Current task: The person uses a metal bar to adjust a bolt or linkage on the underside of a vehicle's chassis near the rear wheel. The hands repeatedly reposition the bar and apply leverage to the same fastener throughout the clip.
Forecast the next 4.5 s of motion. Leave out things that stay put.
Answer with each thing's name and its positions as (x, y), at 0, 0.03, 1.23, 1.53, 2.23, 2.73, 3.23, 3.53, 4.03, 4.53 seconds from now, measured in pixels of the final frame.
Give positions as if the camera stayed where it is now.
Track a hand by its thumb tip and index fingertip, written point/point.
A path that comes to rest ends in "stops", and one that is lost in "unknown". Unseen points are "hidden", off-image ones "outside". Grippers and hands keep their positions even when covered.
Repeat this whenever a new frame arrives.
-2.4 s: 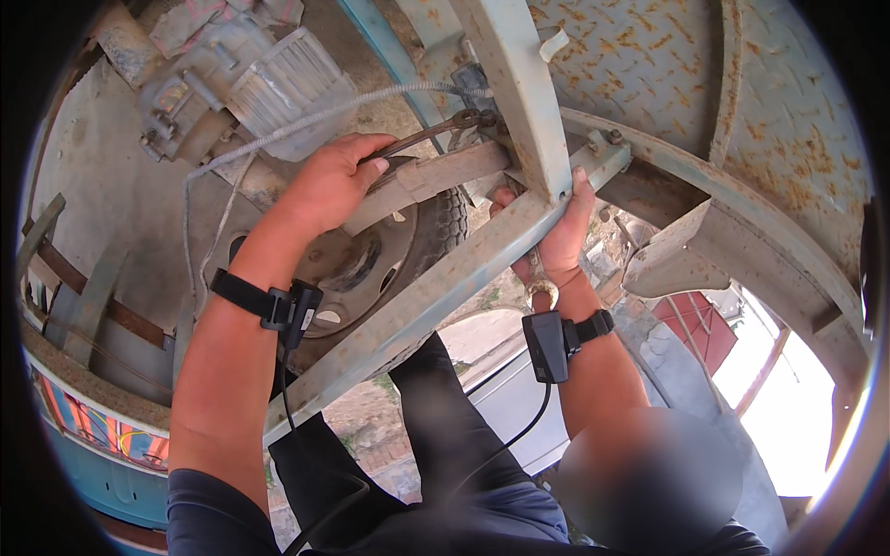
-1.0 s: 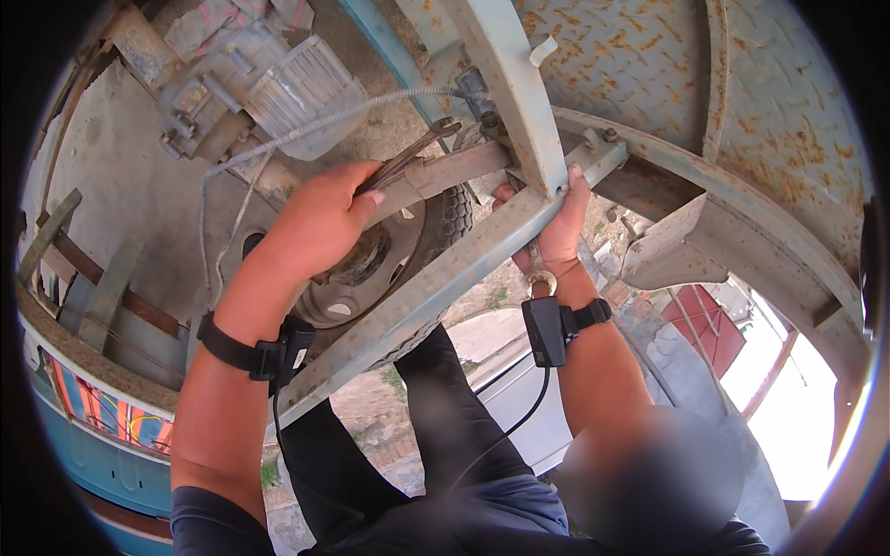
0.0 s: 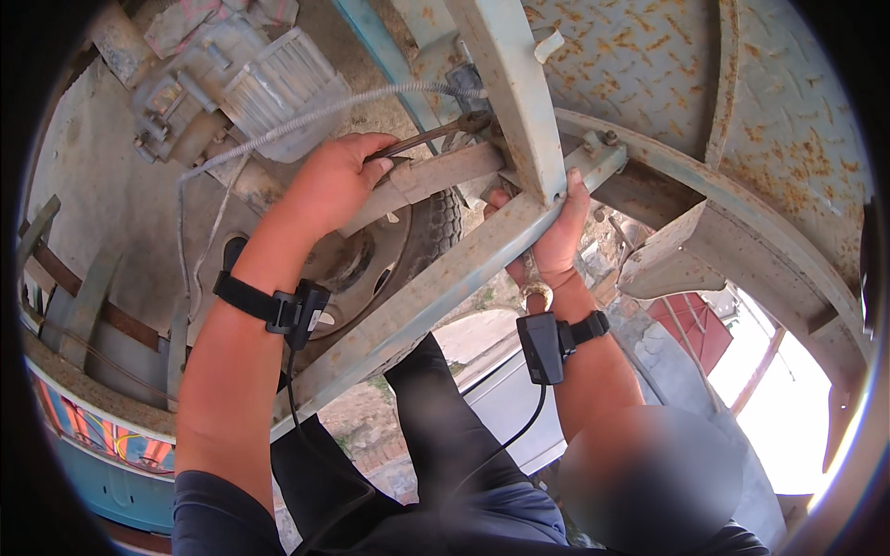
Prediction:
rusty open-end wrench: (406, 145) (405, 144) (402, 141) (405, 135) (457, 148) (387, 158) (403, 145) (410, 141) (461, 146) (392, 173)
left hand: (383, 164)/(391, 143) (383, 166)/(390, 145) (379, 163)/(388, 137) (383, 153)/(393, 132) (444, 194)/(426, 181) (371, 185)/(373, 154) (381, 163)/(391, 141) (391, 154)/(400, 135) (455, 193)/(433, 188) (371, 205)/(376, 171)

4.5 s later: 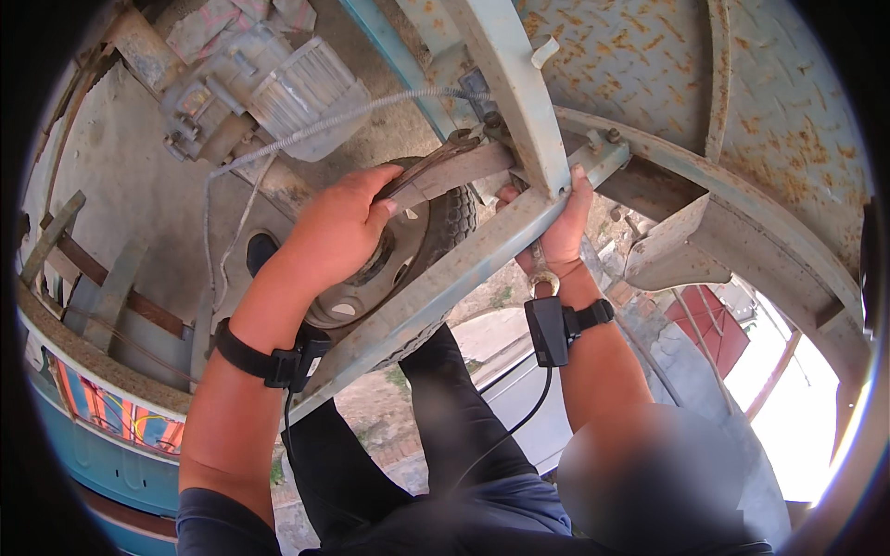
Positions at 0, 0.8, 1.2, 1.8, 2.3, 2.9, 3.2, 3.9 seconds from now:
rusty open-end wrench: (410, 172) (423, 145) (434, 156) (467, 171) (473, 85) (469, 90) (417, 96) (376, 287)
left hand: (391, 201)/(395, 170) (402, 164)/(411, 141) (411, 183)/(412, 155) (480, 209)/(478, 172) (504, 97)/(484, 93) (502, 101)/(481, 91) (467, 109)/(462, 96) (335, 324)/(350, 278)

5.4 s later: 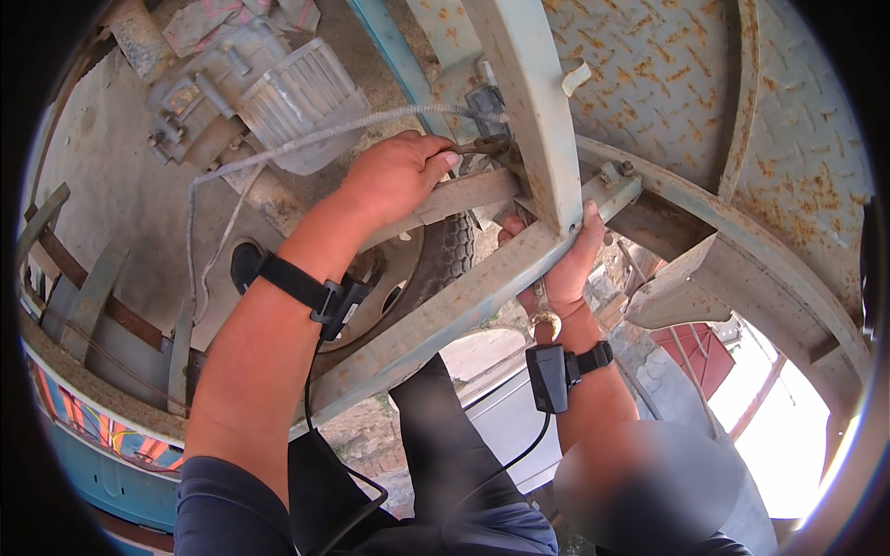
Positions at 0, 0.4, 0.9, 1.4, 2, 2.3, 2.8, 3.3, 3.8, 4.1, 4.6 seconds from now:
rusty open-end wrench: (462, 149) (457, 164) (471, 132) (480, 131) (476, 134) (458, 141) (464, 145) (477, 151) (445, 152) (458, 145) (465, 147)
left hand: (453, 156)/(449, 151) (444, 176)/(422, 175) (488, 151)/(490, 129) (498, 149)/(506, 135) (493, 147)/(491, 134) (453, 149)/(446, 138) (458, 153)/(459, 139) (459, 166)/(444, 161) (437, 161)/(434, 147) (451, 153)/(453, 138) (455, 156)/(456, 141)

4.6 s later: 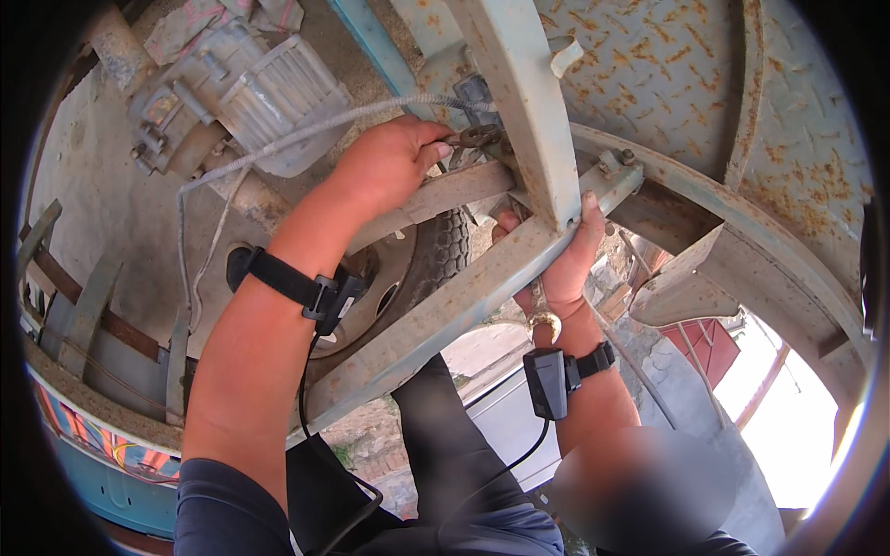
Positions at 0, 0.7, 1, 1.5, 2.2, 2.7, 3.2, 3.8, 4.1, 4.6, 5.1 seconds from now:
rusty open-end wrench: (453, 139) (455, 138) (432, 147) (440, 142) (457, 136) (459, 135) (464, 139) (475, 147) (430, 166) (444, 139) (461, 151)
left hand: (443, 149)/(444, 134) (442, 148)/(444, 134) (421, 151)/(419, 144) (448, 155)/(443, 135) (454, 144)/(452, 129) (449, 143)/(450, 128) (456, 150)/(454, 134) (474, 182)/(456, 171) (415, 181)/(421, 156) (431, 151)/(439, 131) (448, 171)/(442, 156)

